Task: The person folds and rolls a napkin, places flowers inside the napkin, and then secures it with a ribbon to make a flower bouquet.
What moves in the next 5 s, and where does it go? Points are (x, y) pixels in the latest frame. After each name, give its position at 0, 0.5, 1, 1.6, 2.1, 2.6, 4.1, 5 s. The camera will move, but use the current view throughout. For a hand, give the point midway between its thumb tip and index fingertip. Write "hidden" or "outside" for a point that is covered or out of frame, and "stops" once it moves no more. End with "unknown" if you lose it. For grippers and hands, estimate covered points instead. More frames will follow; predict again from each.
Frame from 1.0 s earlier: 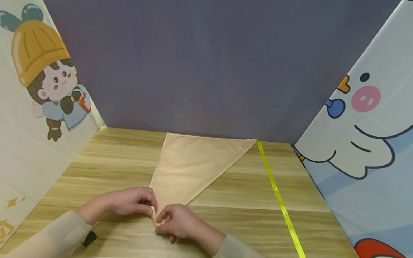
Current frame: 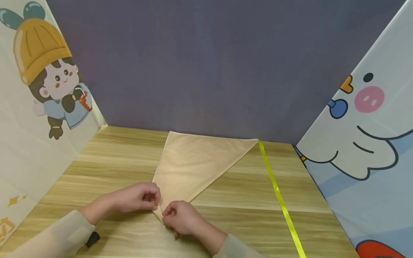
left hand: (156, 208) (155, 210) (155, 209) (159, 205) (161, 200) unknown
right hand: (163, 223) (164, 222) (165, 220) (167, 217) (171, 212) (168, 212) (173, 206) (172, 208)

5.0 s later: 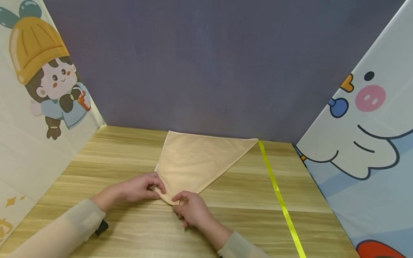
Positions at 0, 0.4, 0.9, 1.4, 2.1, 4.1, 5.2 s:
peach cloth napkin: (194, 162) (195, 162) (194, 163) (193, 164) (194, 169) (201, 177) (204, 175)
left hand: (162, 198) (164, 194) (167, 193) (164, 201) (172, 208) (182, 214) unknown
right hand: (171, 209) (174, 203) (180, 203) (180, 206) (185, 213) (205, 223) (207, 219)

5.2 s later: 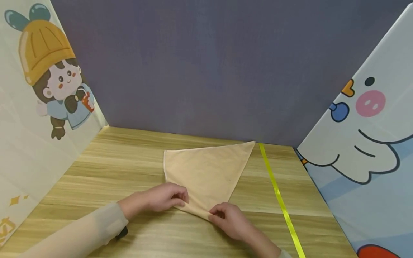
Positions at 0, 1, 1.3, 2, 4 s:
peach cloth napkin: (206, 177) (210, 184) (213, 185) (214, 185) (207, 191)
right hand: (209, 220) (224, 224) (230, 231) (233, 228) (230, 228)

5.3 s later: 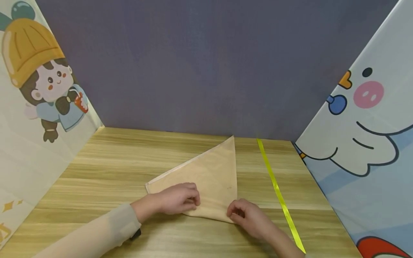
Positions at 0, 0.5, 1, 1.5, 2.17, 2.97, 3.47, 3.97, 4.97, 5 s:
left hand: (198, 209) (196, 216) (199, 210) (197, 203) (196, 206) (194, 205) (195, 200) (194, 197) (194, 201) (194, 201)
right hand: (230, 218) (230, 224) (230, 218) (230, 210) (231, 209) (229, 210) (229, 206) unknown

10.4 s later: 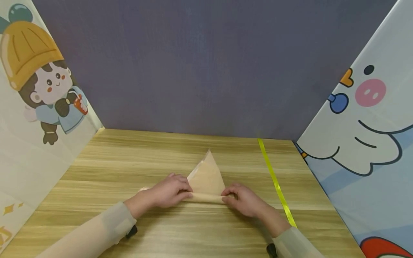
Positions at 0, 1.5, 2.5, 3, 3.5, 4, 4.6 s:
peach cloth napkin: (206, 189) (203, 184) (203, 179) (203, 179) (203, 181) stops
right hand: (224, 199) (220, 196) (220, 188) stops

